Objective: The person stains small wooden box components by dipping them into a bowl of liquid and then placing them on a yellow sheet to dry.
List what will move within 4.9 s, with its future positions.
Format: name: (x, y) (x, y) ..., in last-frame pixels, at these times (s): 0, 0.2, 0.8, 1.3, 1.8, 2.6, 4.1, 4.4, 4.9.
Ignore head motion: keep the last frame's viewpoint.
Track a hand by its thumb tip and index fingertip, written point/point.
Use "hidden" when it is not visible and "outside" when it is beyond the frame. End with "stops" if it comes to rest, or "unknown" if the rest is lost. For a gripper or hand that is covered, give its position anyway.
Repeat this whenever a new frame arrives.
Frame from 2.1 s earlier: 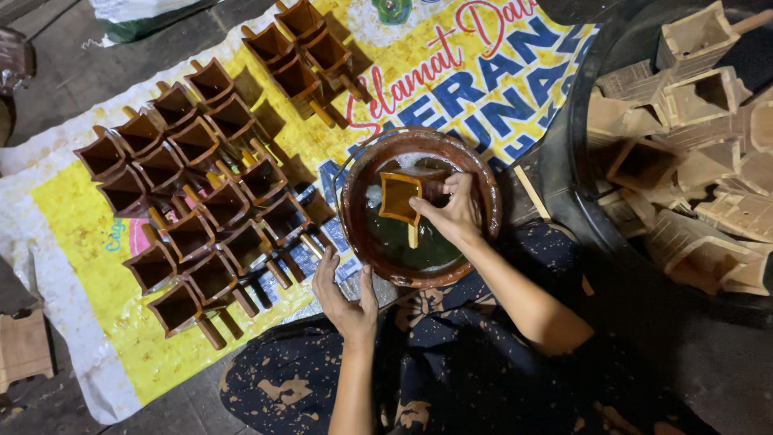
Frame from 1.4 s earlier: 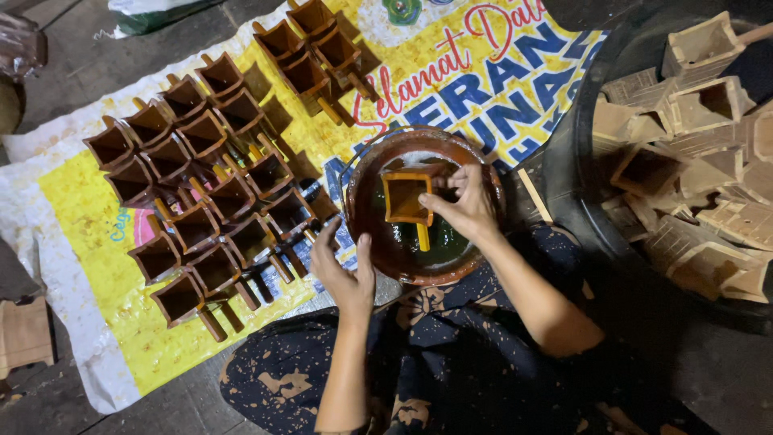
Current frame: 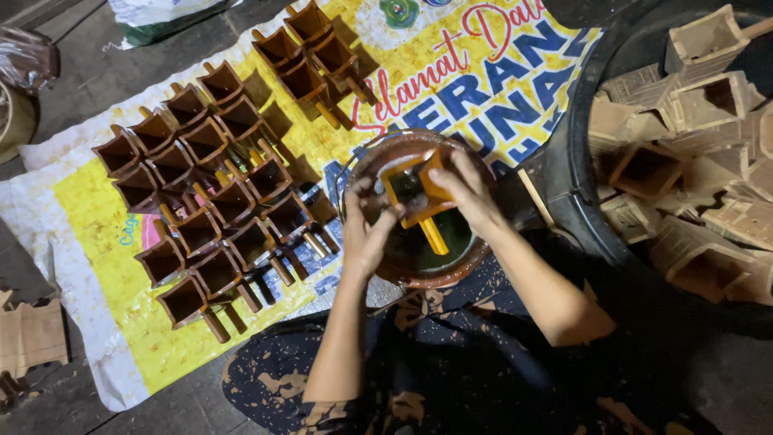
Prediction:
small wooden box with peg handle: (417, 187) (424, 191) (419, 202) (420, 198) (422, 207) (429, 204) stops
left hand: (402, 210)/(371, 183) (417, 228)/(374, 178) (408, 226)/(369, 204) (409, 212)/(384, 206) (415, 234)/(378, 202) (414, 224)/(378, 204) (415, 222)/(386, 200) (414, 224)/(383, 207) (416, 224)/(382, 207)
right hand: (435, 169)/(452, 154) (451, 185)/(455, 153) (436, 195)/(434, 169) (425, 178)/(445, 166) (437, 197)/(444, 159) (448, 185)/(454, 165) (452, 192)/(456, 160) (443, 192)/(445, 163) (447, 178)/(448, 155)

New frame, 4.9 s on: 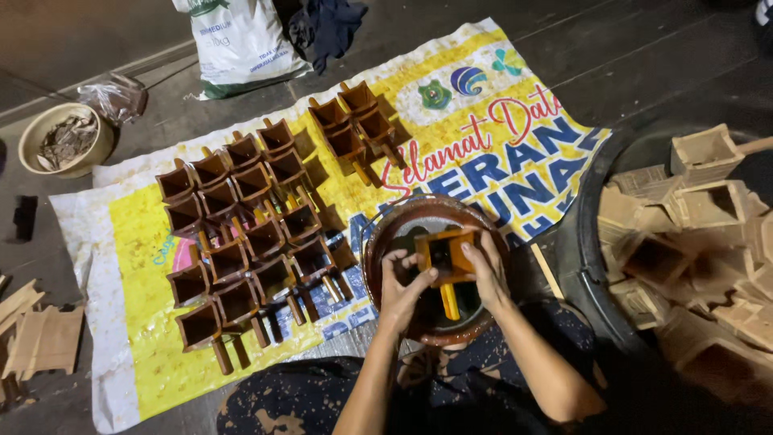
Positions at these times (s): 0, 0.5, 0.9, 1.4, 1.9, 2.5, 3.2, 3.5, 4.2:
small wooden box with peg handle: (446, 257) (444, 253) (450, 249) (445, 255) (453, 250) (456, 255) (419, 144) (403, 169) (392, 182)
left hand: (432, 273)/(403, 254) (434, 266)/(400, 249) (442, 285)/(417, 241) (439, 289)/(431, 234) (436, 278)/(401, 243) (443, 279)/(405, 243) (387, 277)/(350, 268) (386, 275)/(352, 263) (387, 275)/(355, 264)
right hand: (466, 234)/(468, 214) (457, 237)/(474, 222) (468, 294)/(443, 218) (459, 289)/(429, 214) (464, 249)/(471, 214) (471, 255)/(479, 215) (441, 144)/(447, 133) (416, 169)/(423, 159) (406, 187)/(419, 177)

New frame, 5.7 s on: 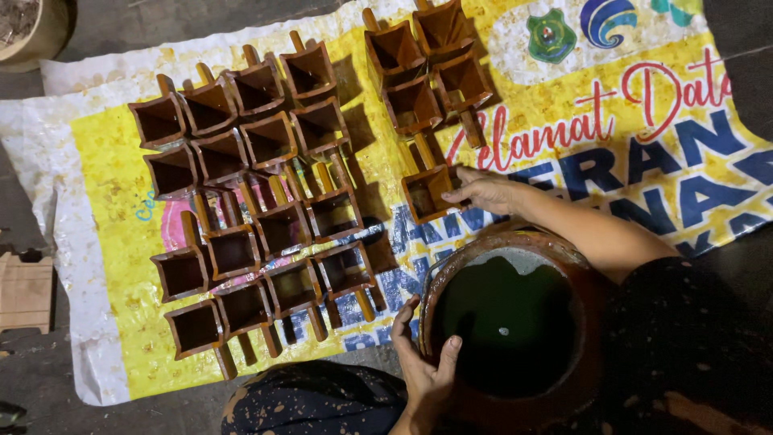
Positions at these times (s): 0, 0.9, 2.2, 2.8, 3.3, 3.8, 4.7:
left hand: (453, 337)/(410, 306) (454, 336)/(410, 304) (441, 350)/(407, 340) (426, 425)/(385, 402) outside outside/(482, 376) outside
right hand: (447, 201)/(459, 169) (446, 199)/(454, 165) outside outside outside/(721, 422) outside outside

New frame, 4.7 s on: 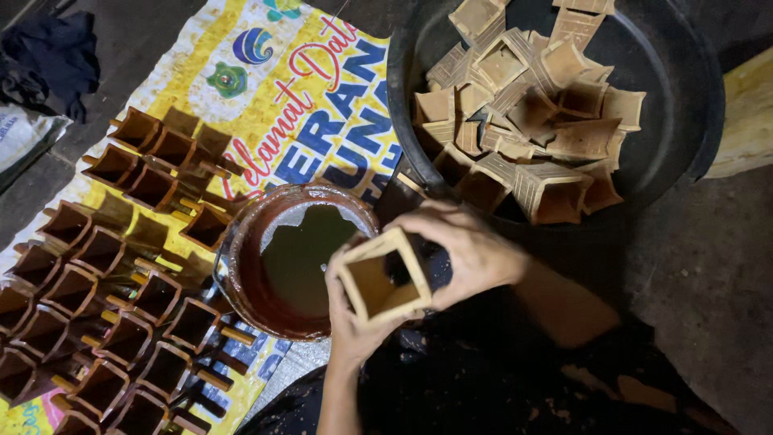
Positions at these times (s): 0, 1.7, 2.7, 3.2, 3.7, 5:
pale wooden box without handle: (384, 278) (484, 127) stops
small wooden box with peg handle: (478, 18) outside (285, 342) (285, 268) (301, 263) (282, 261)
left hand: (410, 312)/(350, 247) (297, 322)/(276, 312) (338, 359)/(268, 319) (283, 351)/(243, 340) (299, 367)/(273, 361) (267, 315)/(247, 314)
right hand: (417, 303)/(394, 222) outside (341, 300)/(325, 287) (335, 244)/(324, 240) (330, 254)/(321, 245) (336, 254)/(335, 246)

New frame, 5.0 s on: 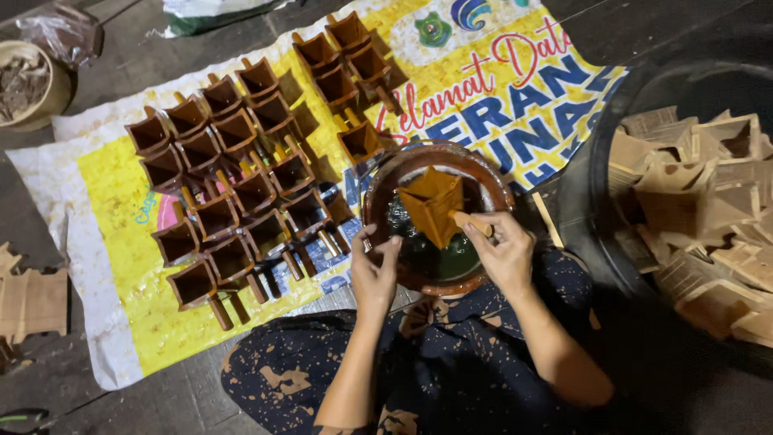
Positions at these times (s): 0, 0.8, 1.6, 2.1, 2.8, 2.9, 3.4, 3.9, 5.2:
small wooden box with peg handle: (432, 205) (430, 197) (447, 216) (445, 211) (448, 197) (448, 194) (443, 196) (442, 210) (448, 200)
left hand: (395, 241)/(373, 231) (410, 212)/(376, 220) (456, 224)/(406, 214) (445, 223)/(394, 214) (434, 218)/(383, 202) (435, 217)/(381, 198) (439, 222)/(390, 185) (425, 220)/(387, 190) (447, 236)/(406, 173)
right hand: (472, 228)/(477, 220) (467, 246)/(477, 242) (506, 239)/(512, 230) (492, 220)/(493, 208) (467, 194)/(456, 160) (468, 189)/(455, 151) (465, 199)/(469, 154) (448, 189)/(453, 166) (463, 228)/(473, 156)

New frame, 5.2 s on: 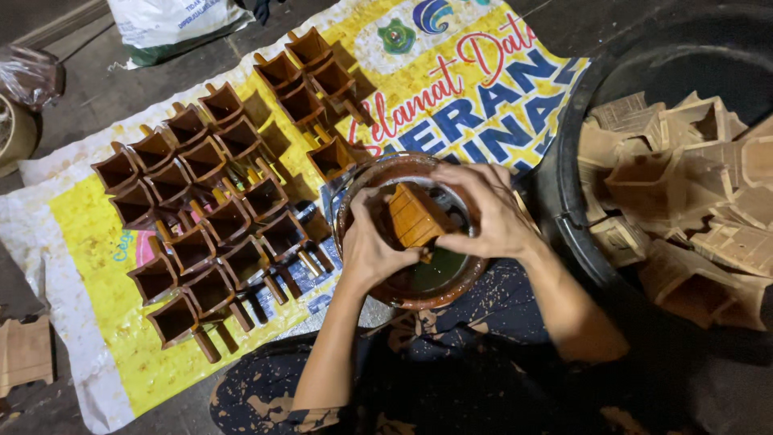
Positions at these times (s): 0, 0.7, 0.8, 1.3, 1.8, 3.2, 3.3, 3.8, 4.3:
small wooden box with peg handle: (418, 216) (424, 229) (424, 230) (434, 222) (439, 223) (435, 216) (435, 187) (395, 125) (370, 143)
left hand: (421, 252)/(374, 192) (403, 235)/(356, 179) (373, 226)/(321, 198) (422, 264)/(362, 194) (421, 250)/(367, 200) (407, 249)/(370, 224) (391, 246)/(349, 229) (370, 259)/(329, 252) (369, 260)/(331, 250)
right hand: (435, 244)/(437, 170) (429, 249)/(426, 177) (434, 238)/(445, 180) (469, 243)/(477, 180) (467, 225)/(474, 171) (439, 202)/(451, 169) (449, 175)/(452, 146) (403, 116)/(410, 103) (377, 135)/(390, 127)

